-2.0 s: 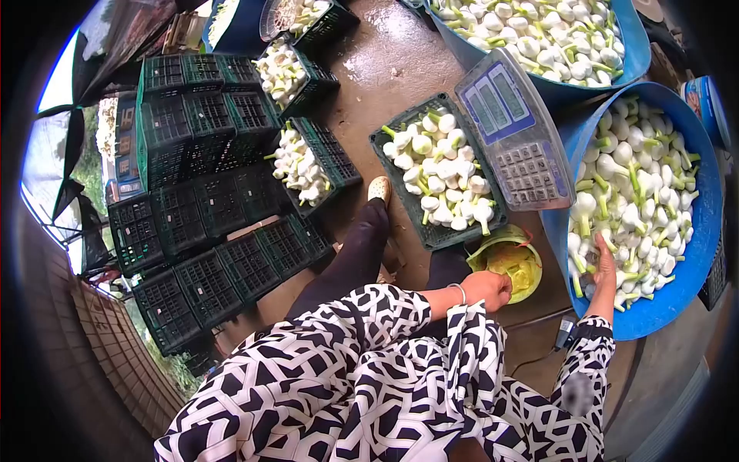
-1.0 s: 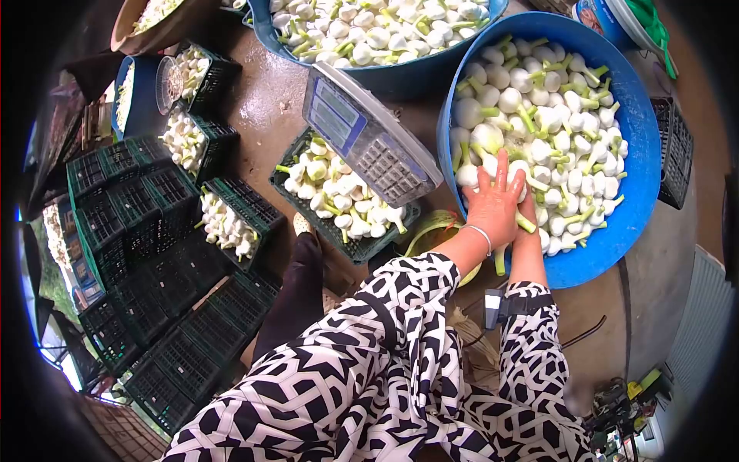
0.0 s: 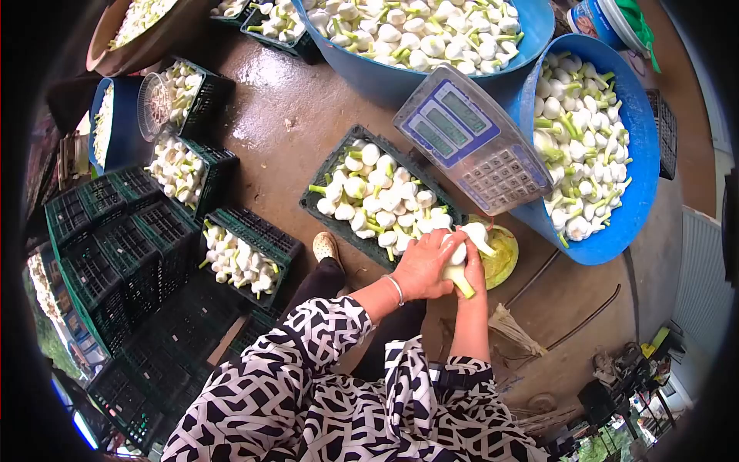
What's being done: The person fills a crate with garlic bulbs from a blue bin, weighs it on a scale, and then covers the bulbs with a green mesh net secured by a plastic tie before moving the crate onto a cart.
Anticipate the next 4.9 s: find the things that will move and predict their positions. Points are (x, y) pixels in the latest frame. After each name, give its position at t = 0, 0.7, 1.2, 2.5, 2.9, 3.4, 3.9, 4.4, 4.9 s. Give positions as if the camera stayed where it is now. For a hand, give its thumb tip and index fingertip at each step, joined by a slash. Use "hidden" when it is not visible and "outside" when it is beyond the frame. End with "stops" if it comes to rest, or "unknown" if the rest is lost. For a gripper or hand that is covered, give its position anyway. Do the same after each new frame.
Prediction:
bunch of garlic bulbs: (457, 247) (390, 207) (390, 207) hidden hidden hidden hidden hidden hidden
white garlic bulb: hidden hidden hidden hidden (400, 229) (423, 290) (415, 280) (400, 278) (402, 279)
left hand: (446, 282)/(462, 235) (352, 224)/(347, 204) (364, 233)/(366, 214) (366, 270)/(374, 255) (392, 253)/(396, 237) (399, 268)/(410, 239) (392, 241)/(394, 234) (386, 240)/(387, 239) (389, 237)/(398, 231)
right hand: (468, 236)/(455, 228) (441, 227)/(450, 222) (426, 220)/(432, 207) (397, 225)/(398, 203) (412, 223)/(401, 206) (426, 290)/(425, 276) (417, 281)/(419, 269) (402, 280)/(410, 272) (411, 250)/(418, 241)

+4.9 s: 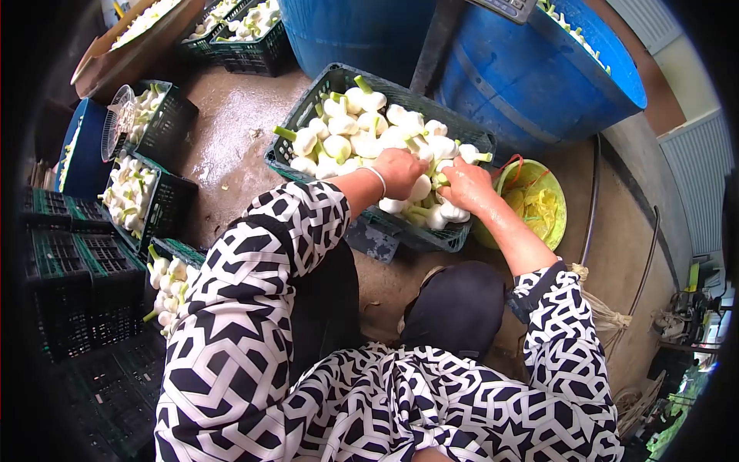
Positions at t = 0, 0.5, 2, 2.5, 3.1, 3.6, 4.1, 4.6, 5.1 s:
white garlic bulb: (445, 171) (467, 148) (460, 202) (458, 197) (445, 196) stops
left hand: (405, 183)/(415, 173) (411, 197)/(407, 193) (431, 183)/(439, 181) (442, 198)/(446, 196) (415, 172)/(407, 142) (372, 157)/(374, 148) (384, 179)/(396, 158) (331, 120)/(328, 97) (358, 126)/(347, 94)
right hand: (443, 191)/(449, 177) (493, 152)/(489, 146) (468, 222)/(464, 189) (466, 208)/(469, 199) (472, 158)/(475, 150) (391, 118)/(386, 111) (387, 111)/(378, 107) (388, 100)/(389, 99) (374, 90)/(381, 87)

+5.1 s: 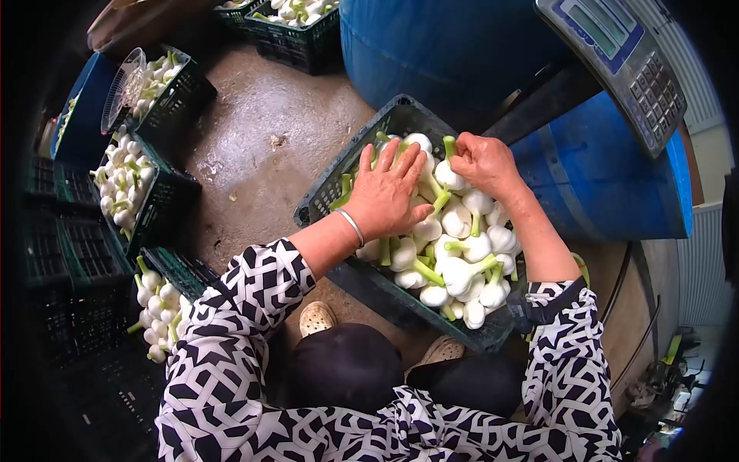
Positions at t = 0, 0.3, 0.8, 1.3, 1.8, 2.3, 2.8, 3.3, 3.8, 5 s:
large white garlic bulb: hidden hidden hidden (494, 120) (425, 172) (469, 136) (439, 242) (446, 212) (436, 255) (436, 255)
white garlic bulb: hidden hidden hidden (491, 164) (438, 198) (438, 194) (438, 194) (438, 194) hidden hidden
white garlic bulb: hidden hidden (418, 148) (418, 148) (418, 148) (418, 148) (422, 135) (426, 121) (389, 176) hidden
left hand: (425, 203)/(421, 154) (440, 203)/(434, 157) (412, 203)/(423, 157) (409, 204)/(433, 162) (402, 211)/(401, 194) (404, 195)/(411, 168) (417, 185)/(448, 161) (431, 137)/(427, 102) (391, 186)/(394, 157) (437, 215)/(439, 183)
right hand: (457, 160)/(463, 156) (446, 171)/(451, 167) (449, 190)/(443, 181) (501, 141)/(507, 130) (442, 184)/(442, 162) (503, 137)/(501, 125) (450, 239)/(447, 213) (441, 215)/(448, 196) (432, 208)/(441, 188) (455, 169)/(457, 170)

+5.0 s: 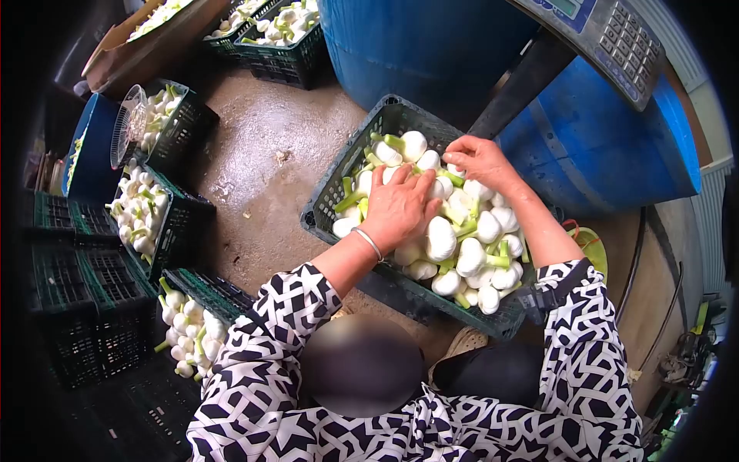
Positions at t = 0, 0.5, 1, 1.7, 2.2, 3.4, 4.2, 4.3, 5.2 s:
green mesh net: (425, 217) (425, 217) (425, 217) (450, 219) (434, 212) (446, 236) (436, 238) (436, 237) (471, 220)
left hand: (435, 204)/(432, 172) (414, 201)/(414, 165) (446, 224)/(442, 183) (330, 241)/(335, 237) (298, 227)/(308, 230) (333, 173)/(332, 177) (357, 114)/(365, 126) (356, 117)/(363, 127) (353, 115)/(355, 113)
right hand: (447, 157)/(450, 158) (433, 215)/(438, 194) (554, 232)/(557, 212) (548, 268)/(547, 267) (529, 287)/(520, 288) (601, 259)/(599, 265) (561, 214)/(565, 219) (557, 216)/(559, 218) (601, 219)/(603, 217)

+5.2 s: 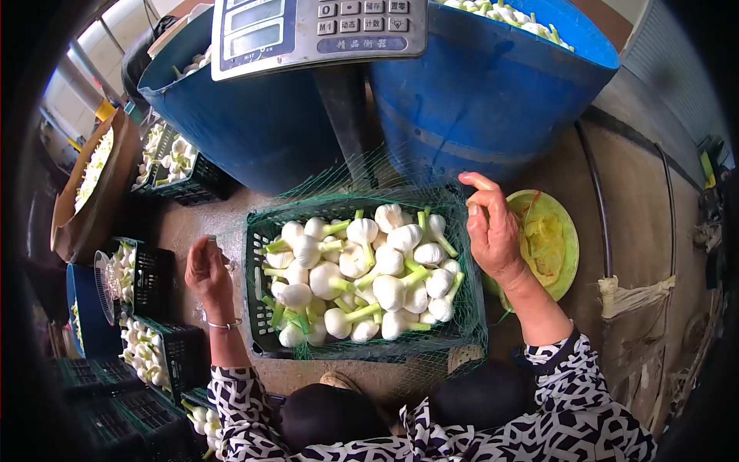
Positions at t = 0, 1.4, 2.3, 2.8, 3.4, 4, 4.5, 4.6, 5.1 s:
green mesh net: (367, 266) (337, 282) (342, 308) (364, 284) (356, 283) (339, 295) (331, 264) (328, 264) (351, 257)
left hand: (213, 243)/(215, 241) (214, 273)/(218, 281) (311, 290)/(314, 269) (322, 301)/(333, 283) (333, 272)/(362, 270) (346, 259)/(355, 245) (343, 257)/(322, 239) (323, 258)/(316, 235) (358, 311)/(278, 259)
right hand: (474, 203)/(477, 198) (489, 175)/(486, 173) (247, 335)/(242, 322) (331, 279)/(327, 271) (385, 273)/(377, 262) (314, 320)/(275, 303) (341, 264)/(332, 245) (340, 265)/(333, 247) (350, 218)/(344, 233)

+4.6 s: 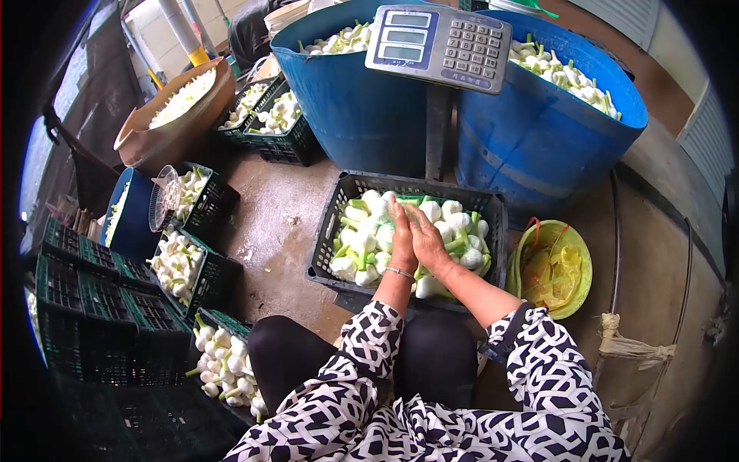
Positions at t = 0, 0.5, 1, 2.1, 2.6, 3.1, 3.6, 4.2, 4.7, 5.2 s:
green mesh net: (400, 217) (420, 212) (421, 242) (437, 252) (435, 247) (443, 238) (443, 238) (442, 251) (429, 243) (446, 240)
green plastic tie: hidden hidden hidden hidden hidden hidden hidden (428, 180) (496, 225) hidden
left hand: (400, 208)/(395, 197) (413, 252)/(371, 194) (404, 216)/(411, 205) (425, 223)/(419, 198) (424, 233)/(421, 222) (426, 231)/(425, 223) (422, 235)/(420, 223) (429, 241)/(427, 237) (426, 228)/(423, 227) (431, 232)/(425, 230)
right hand: (410, 217)/(406, 206) (427, 186)/(418, 199) (414, 267)/(405, 241) (451, 213)/(456, 213) (478, 245)/(484, 242) (318, 313)/(319, 290) (354, 287)/(364, 269) (426, 167)/(438, 168) (508, 211)/(496, 215) (386, 295)/(379, 293)

